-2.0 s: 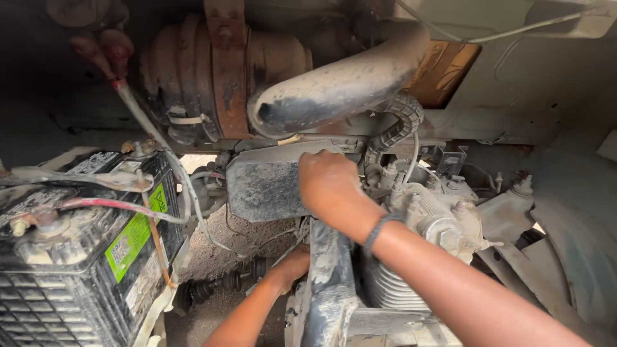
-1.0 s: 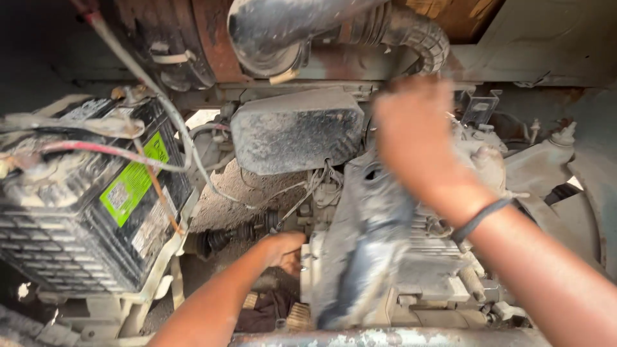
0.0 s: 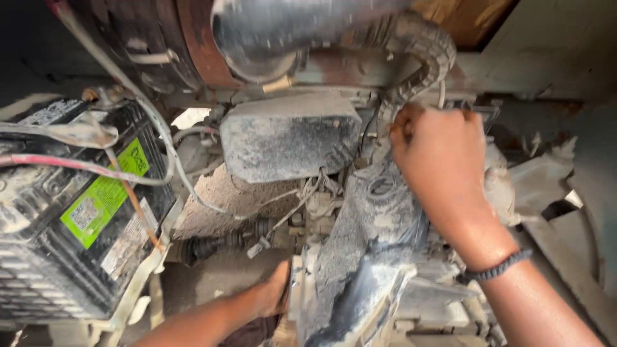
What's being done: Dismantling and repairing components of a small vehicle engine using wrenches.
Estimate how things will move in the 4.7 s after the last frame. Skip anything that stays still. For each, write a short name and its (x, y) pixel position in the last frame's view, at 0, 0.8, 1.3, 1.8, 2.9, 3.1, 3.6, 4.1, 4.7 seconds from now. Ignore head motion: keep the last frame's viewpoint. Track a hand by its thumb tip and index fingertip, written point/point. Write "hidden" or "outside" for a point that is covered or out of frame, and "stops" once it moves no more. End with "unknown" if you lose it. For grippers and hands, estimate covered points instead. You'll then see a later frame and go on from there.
dusty black plastic engine shroud: (362, 260) (366, 261) (379, 256) stops
left hand: (296, 257)/(311, 282) (304, 235)/(312, 247) (318, 239)/(326, 239) (325, 240)/(325, 232) outside outside outside outside outside
right hand: (394, 125)/(403, 127) (334, 195)/(343, 168) (354, 229)/(356, 223) (347, 230)/(348, 223) outside outside outside outside outside

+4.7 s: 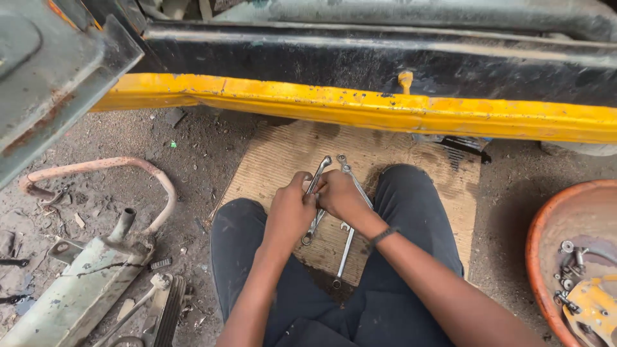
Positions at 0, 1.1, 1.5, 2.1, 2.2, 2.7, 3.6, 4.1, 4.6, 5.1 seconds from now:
long steel ring spanner: (315, 200) outside outside outside outside outside outside outside outside outside
short steel socket wrench: (314, 217) outside outside outside outside outside outside outside outside outside
left hand: (310, 198)/(308, 179) outside outside outside outside outside outside outside outside outside
right hand: (319, 194)/(322, 190) outside outside outside outside outside outside outside outside outside

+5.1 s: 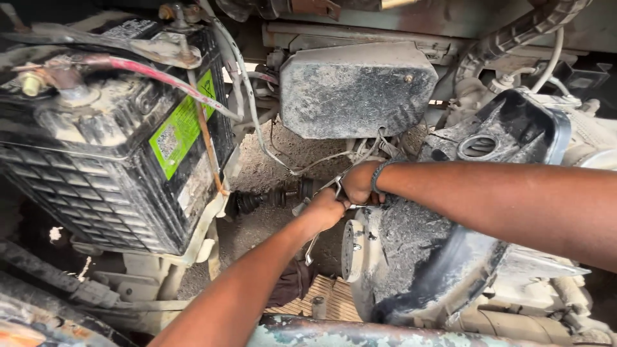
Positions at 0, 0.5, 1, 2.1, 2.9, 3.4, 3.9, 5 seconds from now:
long steel ring spanner: (323, 222) (328, 215) (323, 222) (317, 233) (321, 236) (319, 233) (321, 228) (325, 234)
left hand: (349, 203)/(341, 206) (353, 197)/(352, 202) (347, 202)/(346, 207) (344, 212)/(345, 216) (347, 210)/(345, 215) (346, 207)/(346, 213) (345, 206)/(349, 211) (350, 209)/(347, 217)
right hand: (358, 202)/(365, 203) (375, 195)/(382, 197) (367, 202)/(370, 206) (362, 213)/(372, 214) (364, 210)/(374, 211) (368, 207)/(370, 209) (367, 204)/(373, 205) (367, 212)/(373, 210)

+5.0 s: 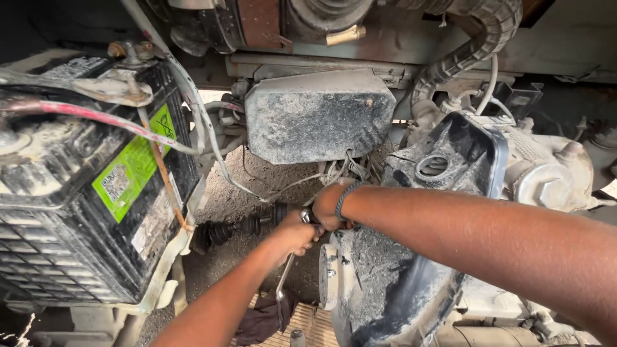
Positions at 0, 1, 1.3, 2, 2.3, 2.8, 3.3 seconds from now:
dusty black plastic engine shroud: (405, 260) (405, 260) (405, 260) (405, 260) (394, 252) (349, 221) (341, 221)
long steel ring spanner: (292, 255) (289, 243) (284, 244) (270, 284) (274, 295) (258, 292) (246, 285)
short steel socket wrench: (320, 227) (311, 213) (304, 208) (287, 282) (287, 281) (275, 275) (255, 260)
left hand: (317, 227)/(314, 236) (299, 207)/(298, 208) (290, 198)/(296, 202) (310, 255)/(308, 266) (311, 245)/(305, 270) (304, 254)/(300, 270) (282, 225)/(277, 249)
right hand: (335, 228)/(341, 226) (323, 212)/(324, 209) (310, 204)/(317, 203) (455, 294)/(424, 238) (466, 285)/(421, 261) (392, 270)/(377, 266) (381, 188)/(372, 171)

